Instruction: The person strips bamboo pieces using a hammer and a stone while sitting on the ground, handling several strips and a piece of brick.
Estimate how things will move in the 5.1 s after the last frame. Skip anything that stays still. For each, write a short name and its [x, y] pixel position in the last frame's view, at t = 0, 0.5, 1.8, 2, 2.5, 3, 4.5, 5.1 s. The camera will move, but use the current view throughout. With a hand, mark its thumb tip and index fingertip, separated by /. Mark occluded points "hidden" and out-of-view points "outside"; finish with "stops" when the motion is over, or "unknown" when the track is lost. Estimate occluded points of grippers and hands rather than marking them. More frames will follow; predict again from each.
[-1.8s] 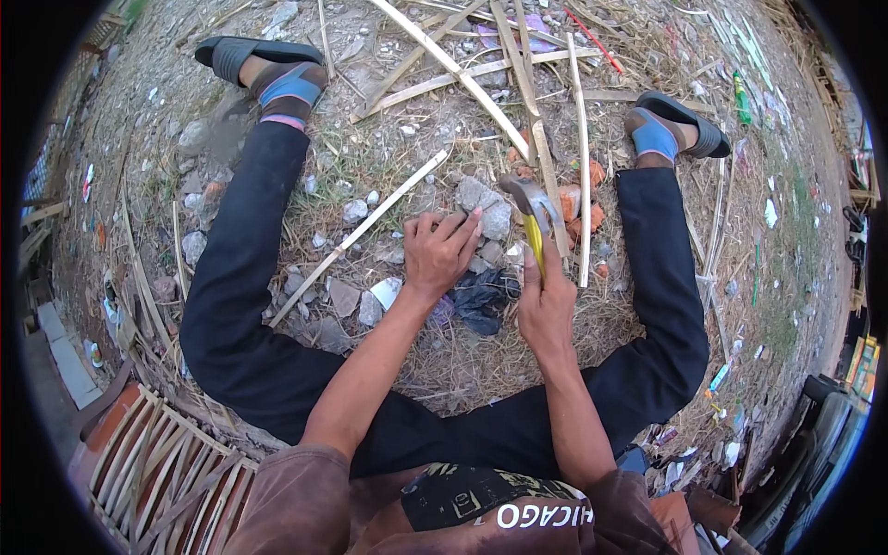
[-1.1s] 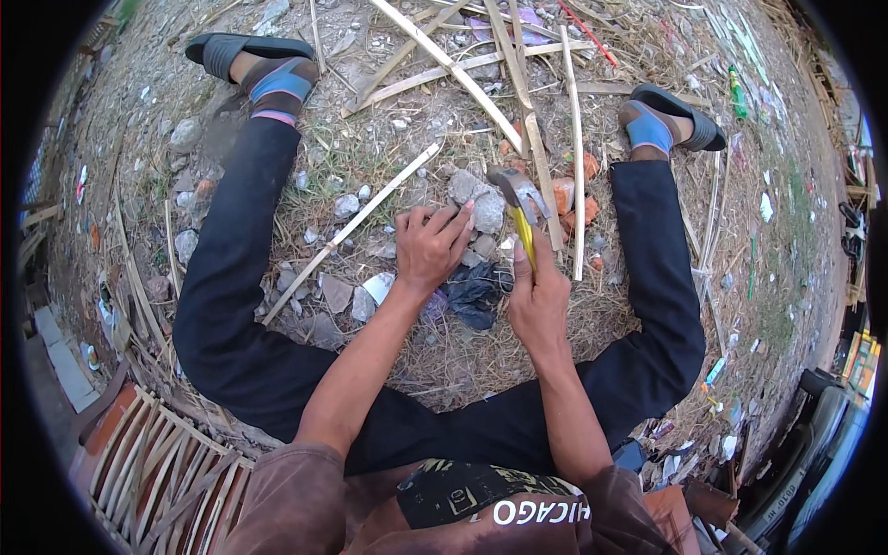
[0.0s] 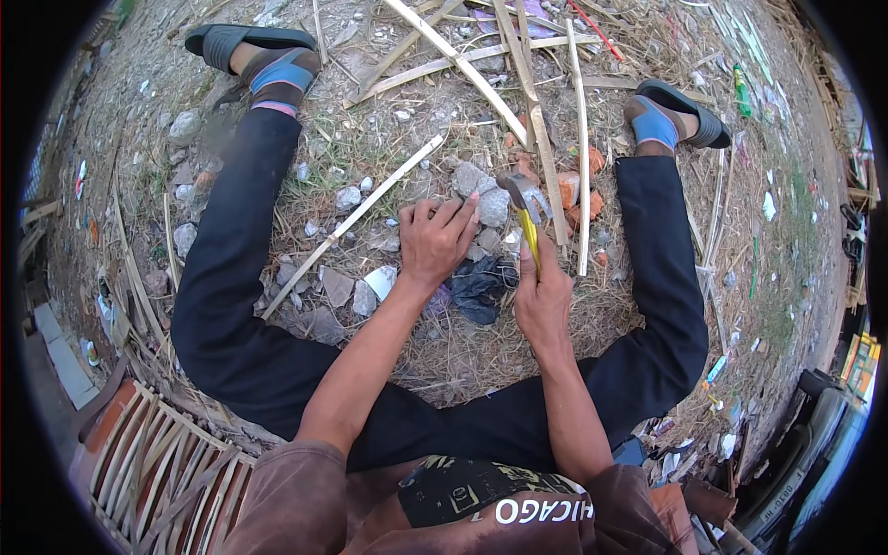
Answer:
claw hammer with yellow and black handle: [530, 237] [534, 231] [511, 240] [542, 240] [519, 234] [542, 220] [532, 256] [544, 261]
right hand: [525, 251]/[534, 229] [524, 243]/[533, 221] [526, 245]/[535, 224] [525, 252]/[535, 229] [518, 247]/[524, 231] [528, 238]/[537, 218] [524, 260]/[537, 245] [537, 292]/[546, 276]

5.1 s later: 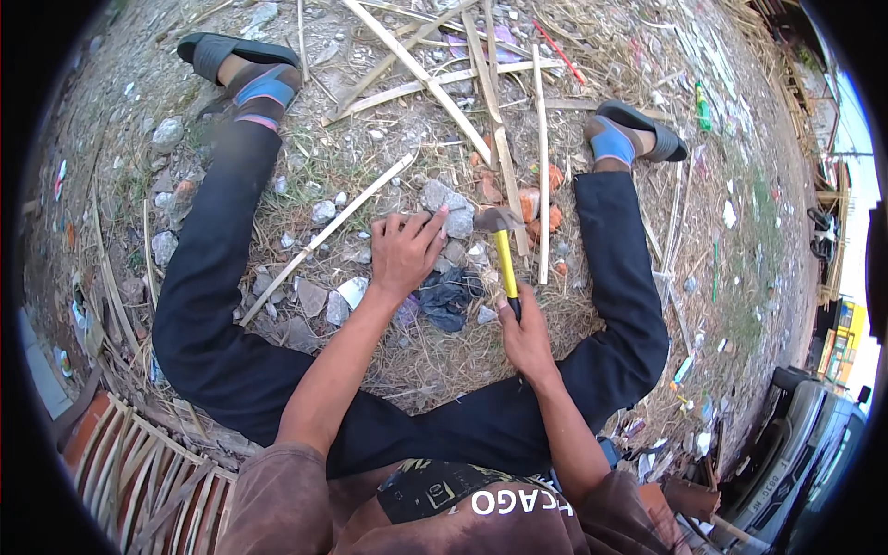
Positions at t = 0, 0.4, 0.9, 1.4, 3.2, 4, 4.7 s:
claw hammer with yellow and black handle: [506, 271] [484, 266] [484, 262] [480, 260] [497, 266] [496, 260] [492, 256]
left hand: [440, 234]/[445, 211] [441, 234]/[445, 211] [433, 212]/[421, 187] [436, 208]/[430, 184] unknown
right hand: [500, 300]/[509, 285] [479, 291]/[489, 289] [477, 287]/[488, 287] [475, 285]/[485, 286] [485, 284]/[492, 284] [487, 277]/[497, 281] [491, 274]/[500, 277]

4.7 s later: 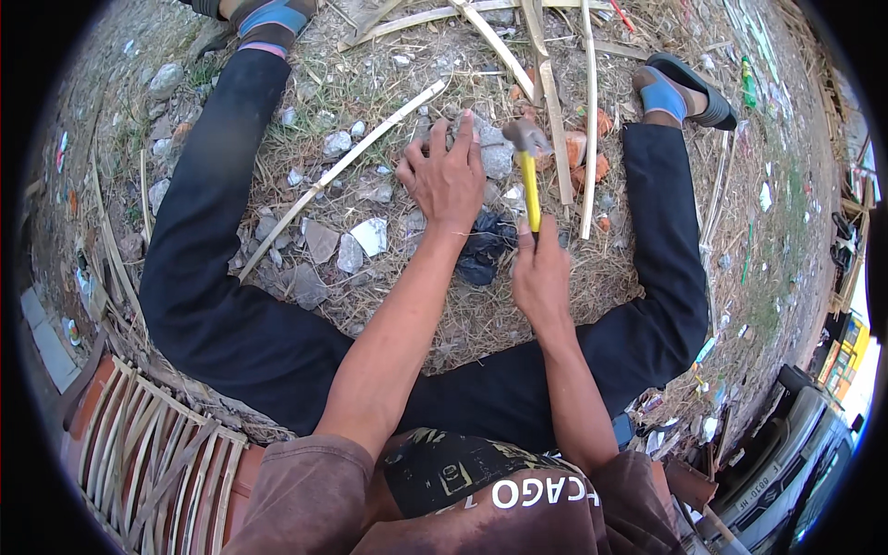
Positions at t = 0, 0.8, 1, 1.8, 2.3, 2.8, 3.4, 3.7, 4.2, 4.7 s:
claw hammer with yellow and black handle: [531, 203] [542, 195] [517, 209] [562, 201] [533, 209] [533, 204] [550, 210] [546, 202] [530, 206] [522, 203]
right hand: [529, 223]/[538, 227] [525, 228]/[538, 234] [511, 232]/[523, 239] [541, 223]/[547, 231] [521, 227]/[533, 232] [523, 227]/[534, 236] [524, 226]/[535, 235] [530, 224]/[540, 232] [521, 228]/[527, 235] [513, 229]/[520, 233]

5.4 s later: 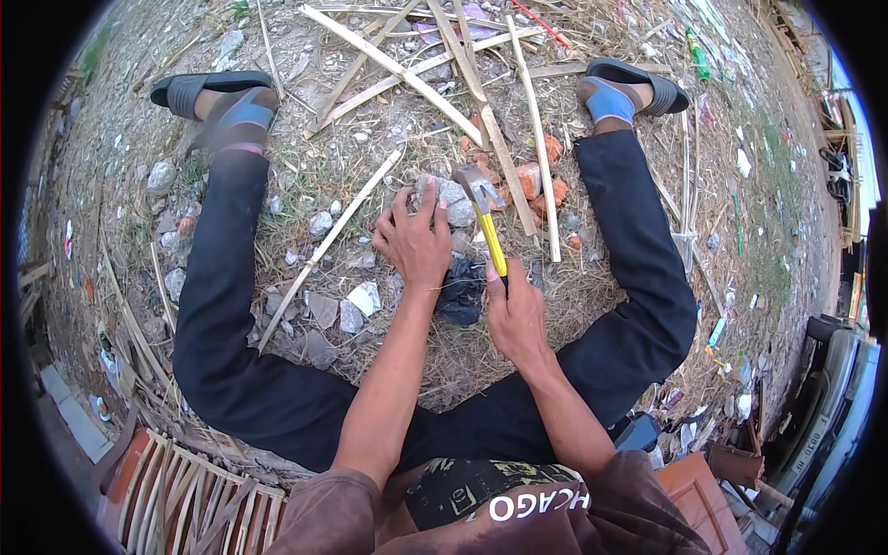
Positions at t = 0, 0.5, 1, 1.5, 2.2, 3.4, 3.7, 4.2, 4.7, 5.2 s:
claw hammer with yellow and black handle: [494, 248] [490, 252] [489, 252] [491, 254] [516, 241] [513, 230] [511, 239] [506, 238] [502, 238] [497, 241]
left hand: [441, 208]/[431, 186] [444, 208]/[431, 184] [440, 206]/[429, 182] [440, 207]/[432, 180] [432, 207]/[424, 184] [441, 196]/[445, 186] [435, 198]/[437, 181] [438, 197]/[438, 189] [424, 189]/[426, 178] [428, 185]/[422, 180]
right hand: [486, 272]/[498, 274] [487, 274]/[497, 278] [486, 275]/[495, 280] [485, 276]/[495, 281] [505, 261]/[510, 273] [506, 248]/[499, 264] [506, 254]/[501, 263] [498, 258]/[496, 271] [493, 258]/[492, 278] [488, 261]/[486, 275]

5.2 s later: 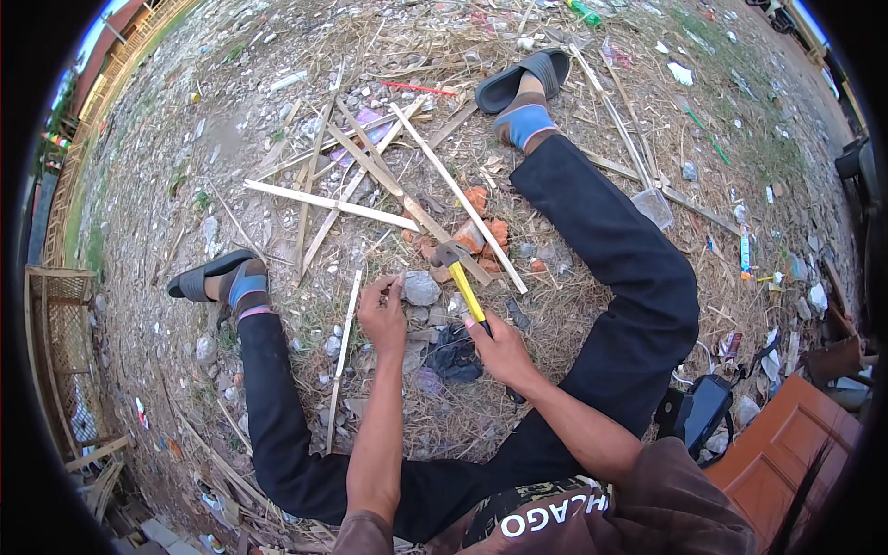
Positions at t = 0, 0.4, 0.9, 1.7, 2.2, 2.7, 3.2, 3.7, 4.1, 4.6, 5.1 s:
claw hammer with yellow and black handle: [470, 300] [469, 300] [453, 311] [459, 299] [465, 307] [477, 303] [475, 298] [470, 303] stops
left hand: [399, 281]/[394, 279] [415, 300]/[410, 296] [423, 310]/[416, 294] [422, 310]/[416, 295] [426, 308]/[421, 292] [432, 307]/[425, 289] [428, 310]/[420, 291] [425, 313]/[418, 293] [428, 311]/[420, 292] [431, 320]/[425, 298] [432, 321]/[428, 306]
right hand: [467, 321]/[478, 332] [467, 321]/[479, 332] [461, 331]/[472, 328] [463, 320]/[474, 316] [471, 323]/[482, 321] [484, 323]/[493, 318] [481, 324]/[489, 314] [475, 327]/[484, 321] stops

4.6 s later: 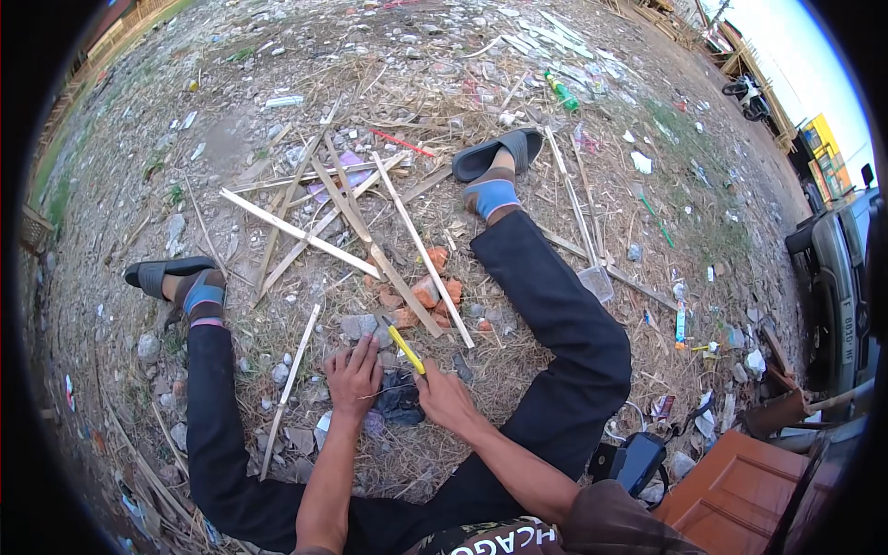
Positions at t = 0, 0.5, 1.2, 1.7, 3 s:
claw hammer with yellow and black handle: [411, 357] [411, 354] [414, 355] [415, 357] [418, 381]
long pale bamboo strip: [422, 248] [422, 248] [422, 248] [422, 248] [405, 237]
right hand: [417, 376]/[426, 372] [418, 374]/[427, 367] [421, 374]/[431, 369] [419, 373]/[428, 366] [441, 310]/[455, 302]

